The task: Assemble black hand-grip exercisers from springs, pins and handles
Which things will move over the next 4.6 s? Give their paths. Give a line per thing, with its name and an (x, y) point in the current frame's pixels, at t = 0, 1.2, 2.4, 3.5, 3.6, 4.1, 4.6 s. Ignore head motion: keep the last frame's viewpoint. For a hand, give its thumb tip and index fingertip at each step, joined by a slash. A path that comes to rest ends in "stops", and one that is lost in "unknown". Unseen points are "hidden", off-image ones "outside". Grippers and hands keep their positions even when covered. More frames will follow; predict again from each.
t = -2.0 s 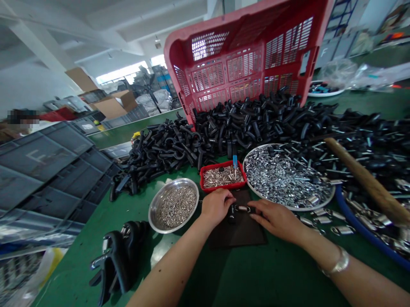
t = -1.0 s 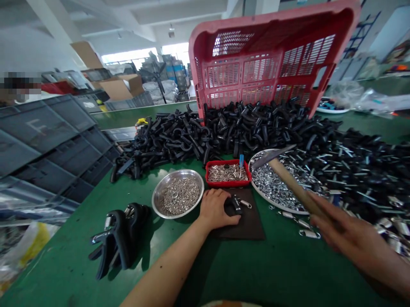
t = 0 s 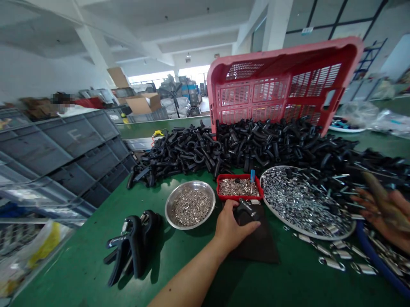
wooden-handled hammer: (379, 194) (328, 188) stops
black grip handle with spring: (243, 211) (267, 218) (260, 237) (254, 220) (254, 226) (255, 231) (254, 235)
plain black grip handle: hidden (231, 182) (240, 225) (245, 215) (243, 218) (240, 226) (237, 235)
left hand: (256, 223)/(238, 207) (226, 166)/(229, 160) (248, 219)/(249, 224) (267, 237)/(243, 205) (271, 252)/(243, 207) (267, 265)/(251, 212) (244, 191)/(242, 190)
right hand: (395, 194)/(367, 184) (274, 204)/(268, 207) (259, 231)/(261, 231) unknown

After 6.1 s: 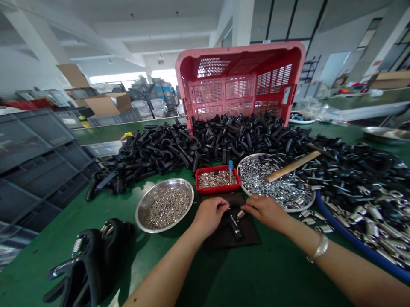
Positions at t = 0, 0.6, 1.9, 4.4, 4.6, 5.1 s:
wooden-handled hammer: (291, 166) (291, 166) (291, 166) (316, 163) (320, 184) (275, 228)
left hand: (228, 205)/(230, 208) (229, 210)/(227, 210) (232, 208)/(231, 211) (244, 235)/(234, 205) (241, 221)/(234, 202) (230, 208)/(229, 201)
right hand: (242, 207)/(247, 211) (241, 207)/(243, 205) (245, 213)/(237, 208) (298, 168)/(315, 154) (312, 205)/(327, 177) (306, 258)/(290, 229)

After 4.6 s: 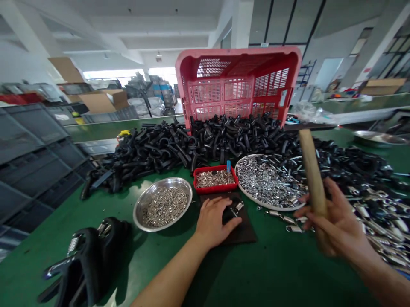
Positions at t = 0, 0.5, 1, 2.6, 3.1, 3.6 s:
wooden-handled hammer: (314, 183) (272, 225) hidden (275, 205) (277, 211) (279, 216)
plain black grip handle: hidden (219, 226) hidden hidden (221, 214) (219, 215)
left hand: (238, 219)/(232, 201) (228, 207)/(227, 199) (243, 227)/(226, 197) (238, 227)/(227, 197) (229, 200)/(229, 198) (222, 195)/(224, 193)
right hand: (306, 203)/(320, 177) (300, 253)/(286, 226) unknown

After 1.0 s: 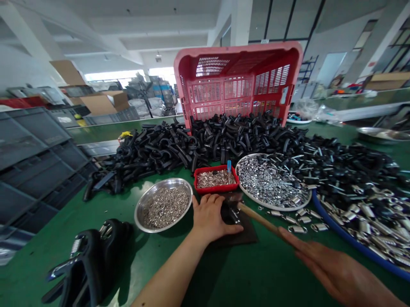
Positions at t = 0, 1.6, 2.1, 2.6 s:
wooden-handled hammer: hidden (275, 207) (278, 212) (280, 218)
left hand: (243, 230)/(226, 199) (239, 229)/(227, 199) (229, 202)/(229, 199) (222, 197)/(224, 194)

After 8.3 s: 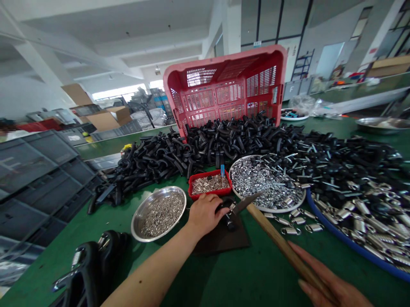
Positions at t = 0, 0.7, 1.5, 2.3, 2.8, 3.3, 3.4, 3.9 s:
wooden-handled hammer: (279, 240) (250, 225) (293, 194) (273, 198) stops
black grip handle with spring: (229, 217) (223, 215) (212, 208) (216, 215) stops
plain black grip handle: hidden hidden (203, 220) (216, 235) stops
small blue-handled tool: (223, 171) (223, 171) (223, 171) (223, 171) (219, 168) (229, 191) (230, 196) (233, 194)
left hand: (229, 211)/(222, 202) (232, 230)/(218, 201) (210, 197)/(215, 208) (207, 207)/(205, 200) stops
right hand: (302, 280)/(287, 240) (280, 252)/(264, 223) (270, 206)/(261, 187) (227, 201)/(226, 202) (218, 173)/(220, 168) (221, 197)/(226, 194) (221, 202)/(227, 199) (222, 200)/(230, 196)

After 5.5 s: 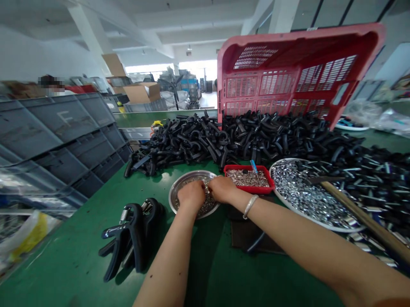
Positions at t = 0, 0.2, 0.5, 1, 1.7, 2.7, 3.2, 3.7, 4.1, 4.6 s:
black grip handle with spring: (252, 224) (252, 224) (252, 224) (252, 224) (260, 215) (262, 220) (260, 217) stops
left hand: (204, 188)/(203, 188) (205, 187)/(203, 189) (207, 186)/(206, 188) (230, 192)/(230, 193) (247, 200)/(247, 202) (265, 200)/(258, 204) (253, 203)/(256, 202) (253, 208)/(253, 207) stops
right hand: (210, 192)/(210, 190) (212, 192)/(209, 192) (230, 188)/(226, 189) (280, 206)/(273, 202) (279, 212)/(268, 207) (266, 203)/(263, 205) (271, 213)/(268, 217) (267, 214)/(267, 220) (265, 211)/(266, 215) (265, 214)/(261, 214)

